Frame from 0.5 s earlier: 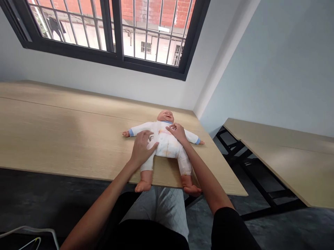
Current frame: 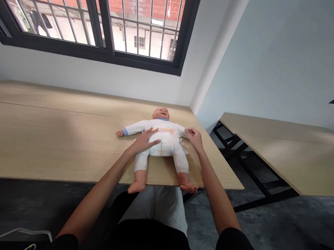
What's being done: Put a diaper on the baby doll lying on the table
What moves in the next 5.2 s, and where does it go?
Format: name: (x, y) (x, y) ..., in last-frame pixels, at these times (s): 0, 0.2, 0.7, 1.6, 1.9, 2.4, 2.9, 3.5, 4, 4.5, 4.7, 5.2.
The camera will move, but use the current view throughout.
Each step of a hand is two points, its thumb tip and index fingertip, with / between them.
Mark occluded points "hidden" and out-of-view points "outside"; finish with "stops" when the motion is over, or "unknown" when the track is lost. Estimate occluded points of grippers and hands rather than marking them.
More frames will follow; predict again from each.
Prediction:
left hand: (160, 141)/(158, 131) (158, 133)/(155, 128) (176, 146)/(179, 143) (178, 149)/(179, 139) (177, 149)/(174, 132) (168, 137)/(171, 132) (156, 127)/(156, 125) (141, 141)/(139, 140) (137, 137)/(136, 132) (139, 140)/(139, 133) (136, 137)/(135, 129) (136, 136)/(135, 128)
right hand: (185, 130)/(184, 132) (182, 147)/(184, 146) (184, 143)/(187, 144) (188, 139)/(192, 135) (172, 134)/(174, 128) (174, 130)/(174, 130) (168, 134)/(166, 132) (169, 133)/(167, 134) (170, 133)/(168, 134) (169, 133)/(168, 134) (168, 132)/(167, 133) (141, 131)/(140, 129)

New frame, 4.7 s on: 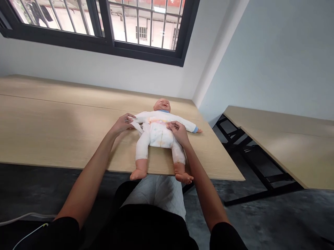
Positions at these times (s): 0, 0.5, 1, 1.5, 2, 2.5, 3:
left hand: (137, 128)/(136, 120) (136, 127)/(135, 119) (140, 128)/(140, 118) (149, 125)/(150, 114) (162, 128)/(163, 121) (153, 132)/(154, 132) (154, 141)/(152, 142)
right hand: (169, 123)/(167, 125) (142, 123)/(140, 121) (142, 122)/(141, 125) (150, 131)/(152, 121) (160, 129)/(159, 118) (175, 136)/(177, 137) (172, 143)/(174, 145)

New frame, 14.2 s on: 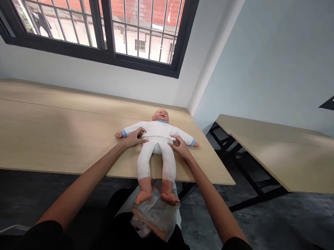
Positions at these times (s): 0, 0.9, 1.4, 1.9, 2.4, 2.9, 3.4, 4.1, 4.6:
white disposable diaper: (154, 215) (154, 215) (154, 215) (154, 215) (154, 215) (157, 212) (163, 214) (183, 198) (166, 195)
left hand: (148, 141)/(146, 135) (151, 134)/(145, 135) (146, 151)/(145, 148) (151, 165)/(149, 148) (148, 165)/(147, 153) (138, 220)/(153, 205) (156, 215)/(169, 206) (170, 222)/(173, 181) (154, 210)/(161, 197)
right hand: (168, 144)/(170, 137) (170, 136)/(170, 133) (172, 154)/(172, 148) (162, 170)/(167, 151) (166, 171)/(172, 152) (186, 222)/(177, 204) (173, 213)/(163, 206) (194, 143)/(192, 145) (184, 153)/(184, 148)

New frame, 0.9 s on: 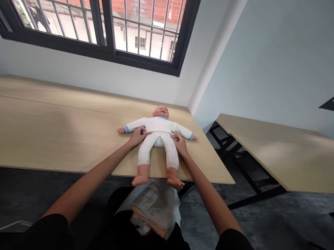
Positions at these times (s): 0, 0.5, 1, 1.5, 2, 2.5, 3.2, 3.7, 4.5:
white disposable diaper: (154, 208) (154, 208) (154, 208) (154, 208) (158, 211) (163, 213) (184, 197) (167, 194) (163, 193)
left hand: (151, 133)/(146, 133) (147, 150)/(146, 147) (152, 164)/(150, 147) (149, 164)/(148, 152) (139, 218)/(153, 204) (156, 213)/(170, 205) (172, 221)/(174, 180) (155, 209)/(162, 196) (138, 172)/(161, 192)
right hand: (171, 135)/(171, 132) (173, 153)/(172, 147) (162, 169)/(168, 150) (167, 170)/(173, 151) (186, 221)/(178, 203) (174, 211)/(164, 205) (196, 142)/(194, 145) (185, 152)/(185, 147) (185, 178)/(184, 190)

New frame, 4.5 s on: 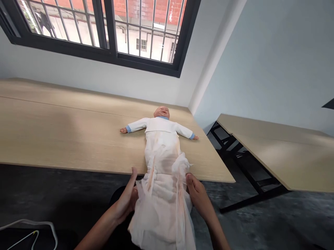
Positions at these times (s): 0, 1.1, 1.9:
left hand: (140, 169)/(162, 189) (153, 138)/(154, 139) (143, 172)/(145, 174)
right hand: (185, 175)/(184, 187) (179, 178)/(178, 171) (180, 173)/(175, 173)

